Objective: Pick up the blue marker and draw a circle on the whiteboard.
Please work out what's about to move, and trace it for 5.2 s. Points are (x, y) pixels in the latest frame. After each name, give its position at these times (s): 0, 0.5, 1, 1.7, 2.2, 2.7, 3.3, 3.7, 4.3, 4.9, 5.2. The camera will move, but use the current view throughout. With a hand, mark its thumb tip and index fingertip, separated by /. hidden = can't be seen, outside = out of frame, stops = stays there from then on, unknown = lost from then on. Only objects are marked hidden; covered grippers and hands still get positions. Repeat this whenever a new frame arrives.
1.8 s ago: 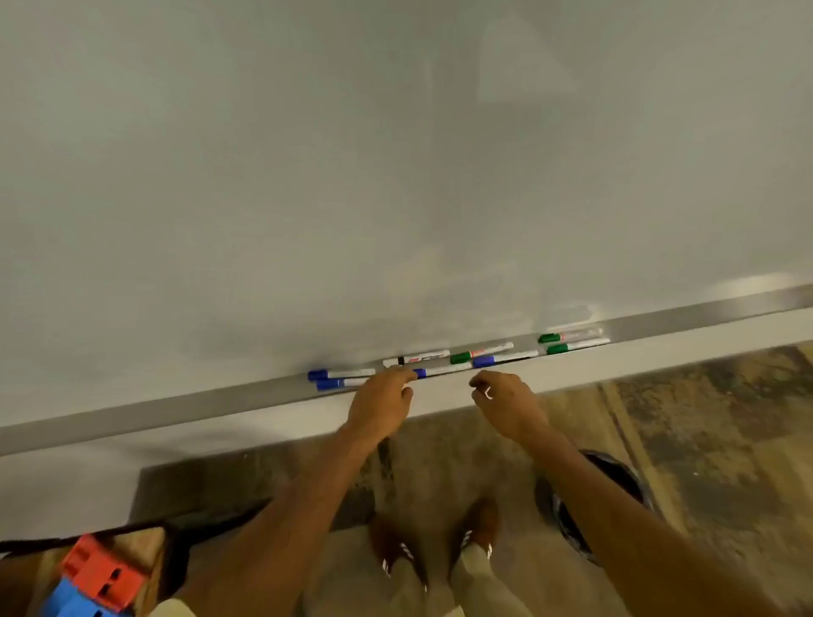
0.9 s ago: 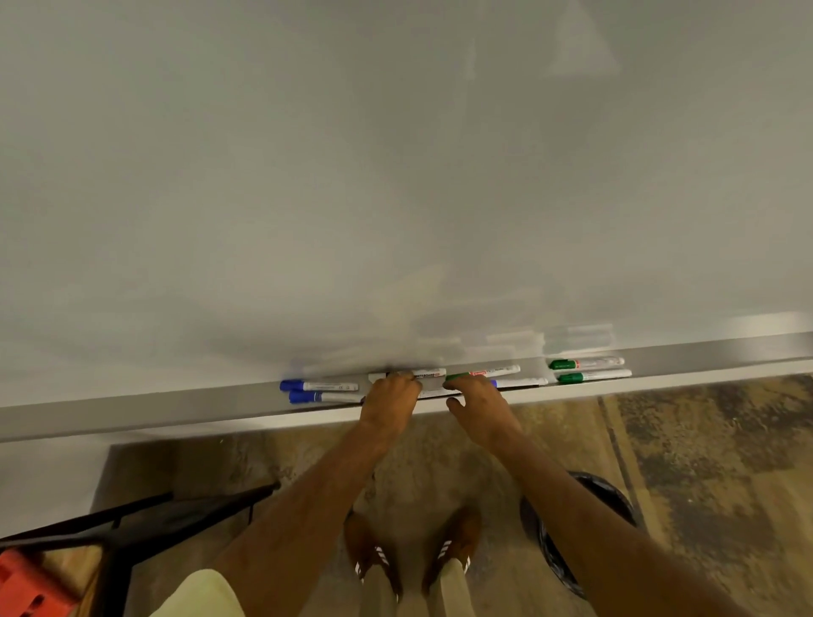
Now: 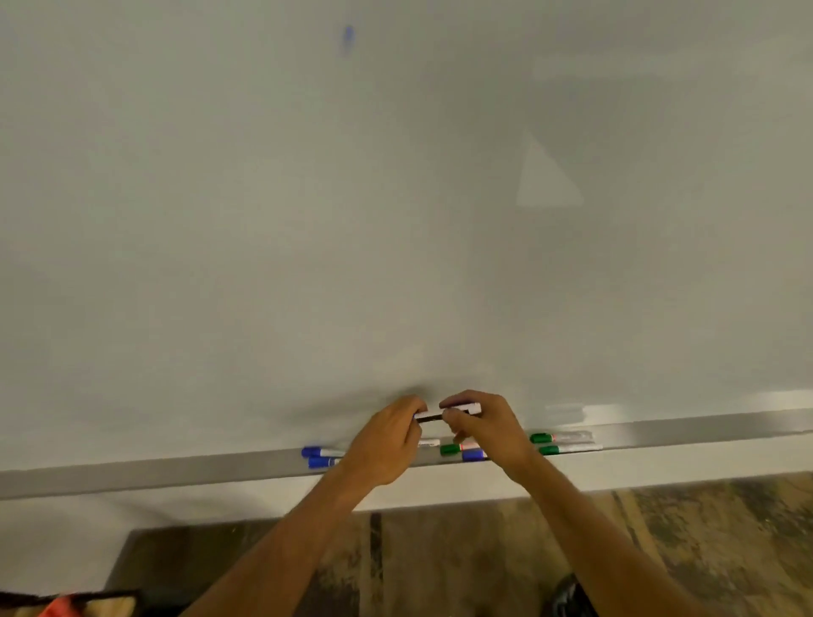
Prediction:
blue marker with black label: (438, 413) (469, 360) (594, 177) outside outside (557, 28) (566, 61) (601, 57) (570, 132) (477, 266) (473, 294)
left hand: (422, 419)/(426, 415) (453, 376)/(454, 376) (264, 175)/(304, 130) (255, 114)/(215, 8) (271, 117)/(198, 6) (269, 116)/(195, 8) (268, 117)/(194, 9) (261, 113)/(191, 1) (204, 105)/outside (331, 277)/(342, 205) (374, 298)/(366, 210)
right hand: (446, 413)/(440, 408) (454, 360)/(451, 362) (560, 171)/(556, 146) outside outside outside (535, 20)/(537, 4) (569, 19)/outside (528, 104)/(543, 65) (441, 253)/(442, 245) (453, 275)/(441, 275)

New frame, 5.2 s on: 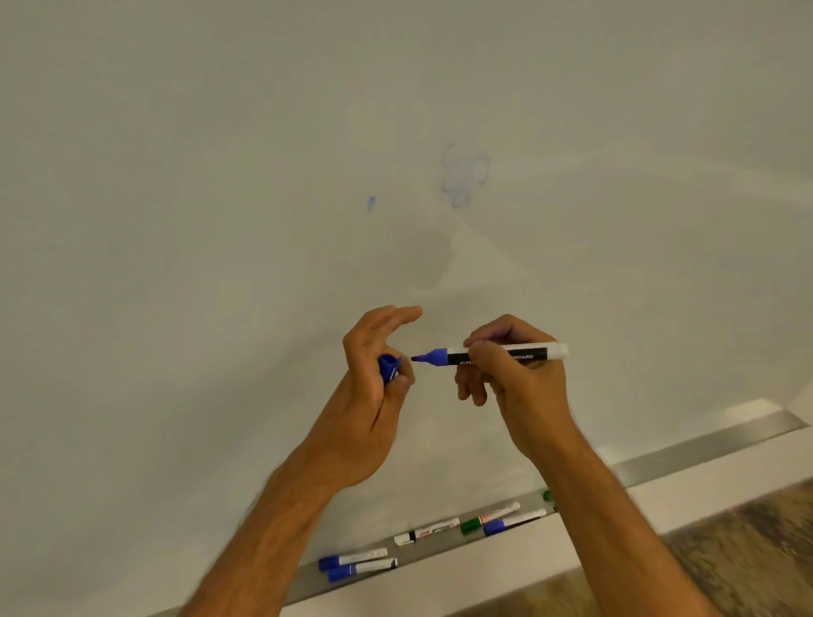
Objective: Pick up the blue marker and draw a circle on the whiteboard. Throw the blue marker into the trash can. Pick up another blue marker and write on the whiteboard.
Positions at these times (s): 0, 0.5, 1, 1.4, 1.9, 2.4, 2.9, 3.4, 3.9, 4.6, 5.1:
blue marker with black label: (492, 354) (472, 374) (467, 397) (494, 442) (646, 549) outside outside outside hidden hidden hidden
blue marker with black label: (514, 520) (514, 520) (514, 520) (514, 520) (514, 520) (514, 520) (514, 520) (514, 520) (514, 520) (512, 524) (528, 506)
left hand: (414, 371)/(412, 308) (419, 396)/(399, 309) (420, 414)/(411, 325) (457, 460)/(468, 428) (609, 560)/(617, 534) outside/(609, 589) outside outside/(617, 616) (578, 539)/(574, 518) (497, 533)/(489, 513) (515, 513)/(514, 503)
right hand: (475, 343)/(465, 345) (449, 364)/(446, 366) (438, 387)/(437, 391) (499, 425)/(492, 429) (686, 539)/(672, 541) outside outside outside (615, 557)/(605, 543) (535, 520)/(525, 505) (548, 496)/(535, 485)

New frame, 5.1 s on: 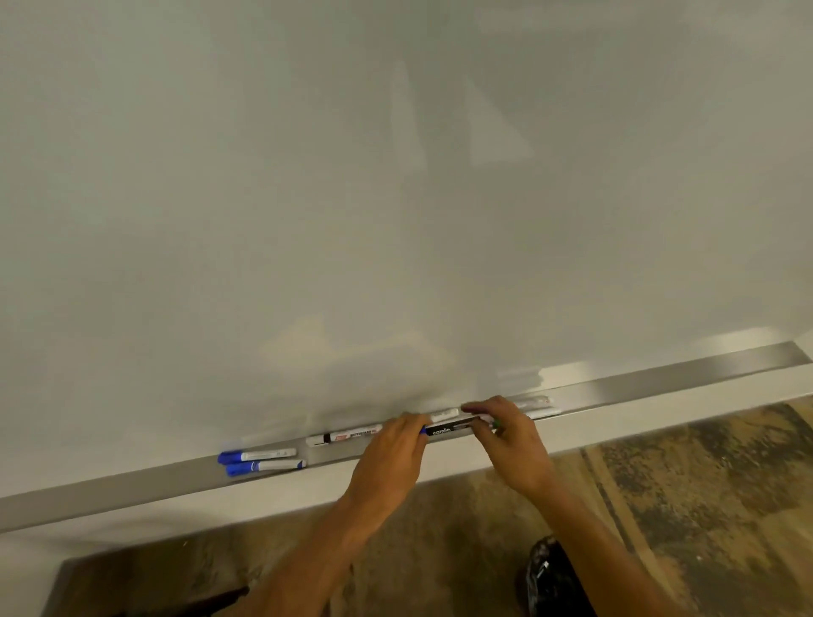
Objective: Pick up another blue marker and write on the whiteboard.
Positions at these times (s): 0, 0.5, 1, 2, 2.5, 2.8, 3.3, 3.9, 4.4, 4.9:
blue marker with black label: (451, 426) (486, 374) (516, 135) hidden hidden hidden hidden hidden hidden hidden
left hand: (429, 435)/(433, 422) (467, 401)/(454, 403) (77, 161)/(97, 80) unknown
right hand: (474, 419)/(461, 405) (520, 350)/(464, 373) (473, 126)/(458, 82) unknown

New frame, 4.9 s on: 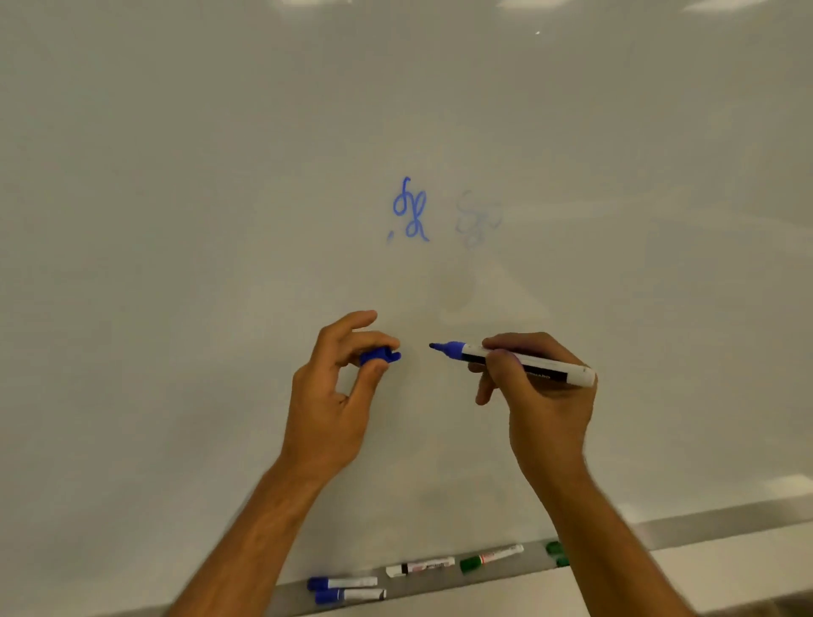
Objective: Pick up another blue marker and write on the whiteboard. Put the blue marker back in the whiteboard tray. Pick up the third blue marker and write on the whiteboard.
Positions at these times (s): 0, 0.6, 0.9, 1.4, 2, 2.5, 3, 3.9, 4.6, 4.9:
blue marker with black label: (514, 363) (467, 445) (429, 465) (316, 542) (272, 604) (281, 613) (277, 610) (265, 616) (265, 616) hidden
blue marker with white barrel: (351, 595) (351, 595) (351, 595) (351, 595) (351, 595) (351, 595) (346, 597) (417, 506) (533, 481) (580, 415)
left hand: (381, 355)/(376, 317) (414, 432)/(406, 379) (384, 458)/(387, 422) (303, 558)/(321, 533) (250, 615)/(259, 609) outside/(269, 614) outside/(265, 616) (395, 515)/(405, 496) (515, 507)/(521, 469) (457, 419)/(448, 370)
right hand: (493, 352)/(485, 342) (462, 422)/(453, 419) (429, 451)/(417, 442) (350, 534)/(353, 500) (371, 584)/(364, 568) (374, 593)/(374, 581) (374, 592)/(374, 592) (449, 501)/(441, 496) (551, 473)/(506, 463) (584, 410)/(554, 398)

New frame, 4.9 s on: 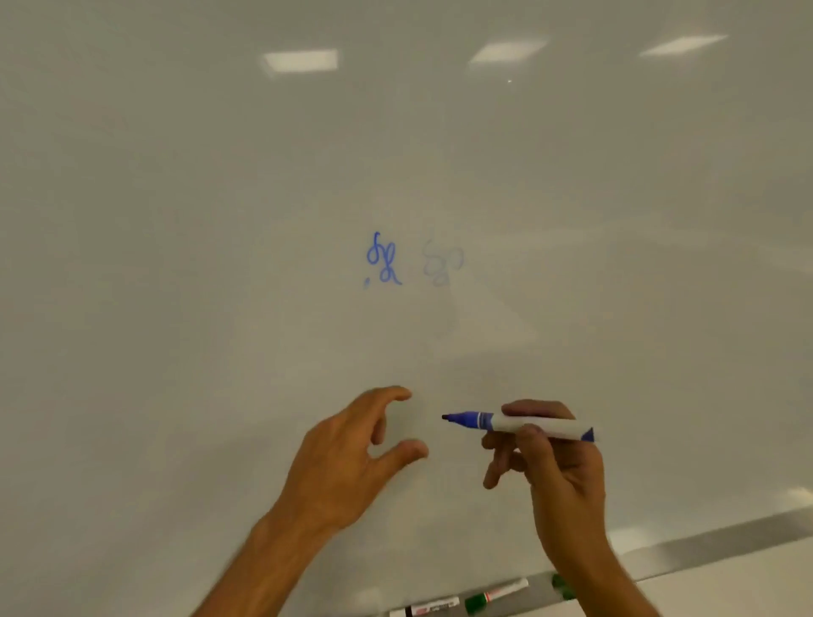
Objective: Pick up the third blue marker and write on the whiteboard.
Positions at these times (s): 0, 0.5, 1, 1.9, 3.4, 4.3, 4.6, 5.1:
blue marker with white barrel: (521, 426) (469, 304) (447, 249) (462, 285) (520, 380) (477, 477) (457, 487) (381, 528)
left hand: (427, 439)/(420, 397) (258, 273)/(288, 207) (328, 244)/(307, 192) (335, 247)/(307, 189) (377, 364)/(373, 339) (414, 486)/(397, 441) (413, 490)/(398, 445) (345, 545)/(353, 513)
right hand: (523, 422)/(505, 414) (444, 292)/(449, 277) (425, 234)/(427, 225) (445, 262)/(445, 263) (485, 368)/(496, 360) (459, 471)/(458, 466) (447, 478)/(440, 478) (369, 525)/(363, 525)

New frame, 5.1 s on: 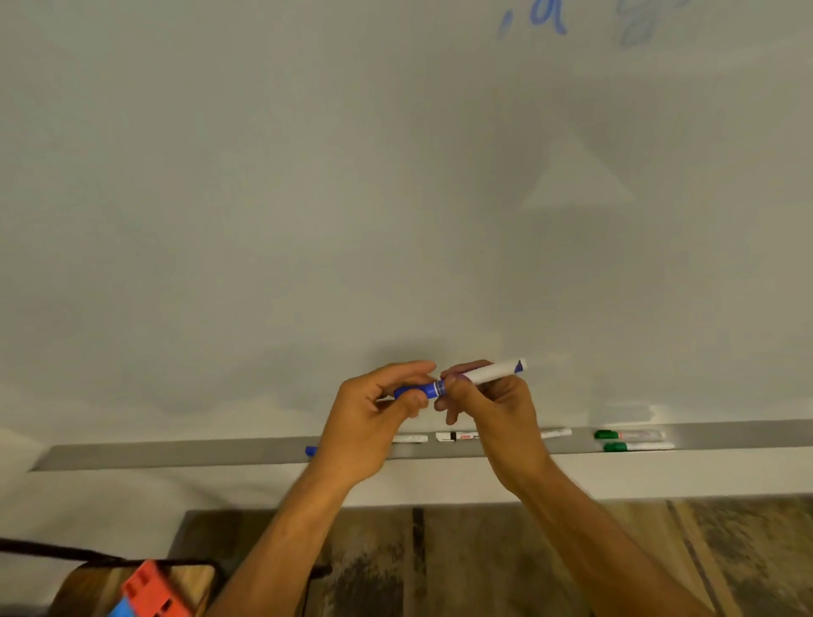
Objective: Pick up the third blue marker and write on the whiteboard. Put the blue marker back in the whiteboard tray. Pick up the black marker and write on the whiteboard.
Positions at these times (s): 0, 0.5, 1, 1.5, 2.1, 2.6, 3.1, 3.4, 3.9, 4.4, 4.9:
blue marker with white barrel: (460, 379) (343, 451) (344, 448) (340, 448) (340, 448) (340, 448) hidden hidden hidden hidden hidden
black marker with white barrel: (464, 435) (464, 435) (464, 435) (464, 435) (465, 442) (534, 371) (601, 278) (689, 113) (551, 37) (499, 101) (566, 60)
left hand: (423, 392)/(434, 363) (318, 462)/(330, 449) (324, 463)/(330, 453) (408, 459)/(417, 443) (458, 480)/(456, 456) (521, 380)/(530, 379) (564, 284)/(586, 245) (405, 18)/outside outside outside outside
right hand: (450, 376)/(443, 374) (438, 430)/(433, 425) (470, 452)/(463, 443) (491, 459)/(482, 448) (586, 466)/(574, 458) (542, 385)/(532, 371) (595, 263)/(586, 235) (669, 59)/(645, 56) outside (479, 17)/(471, 29) outside

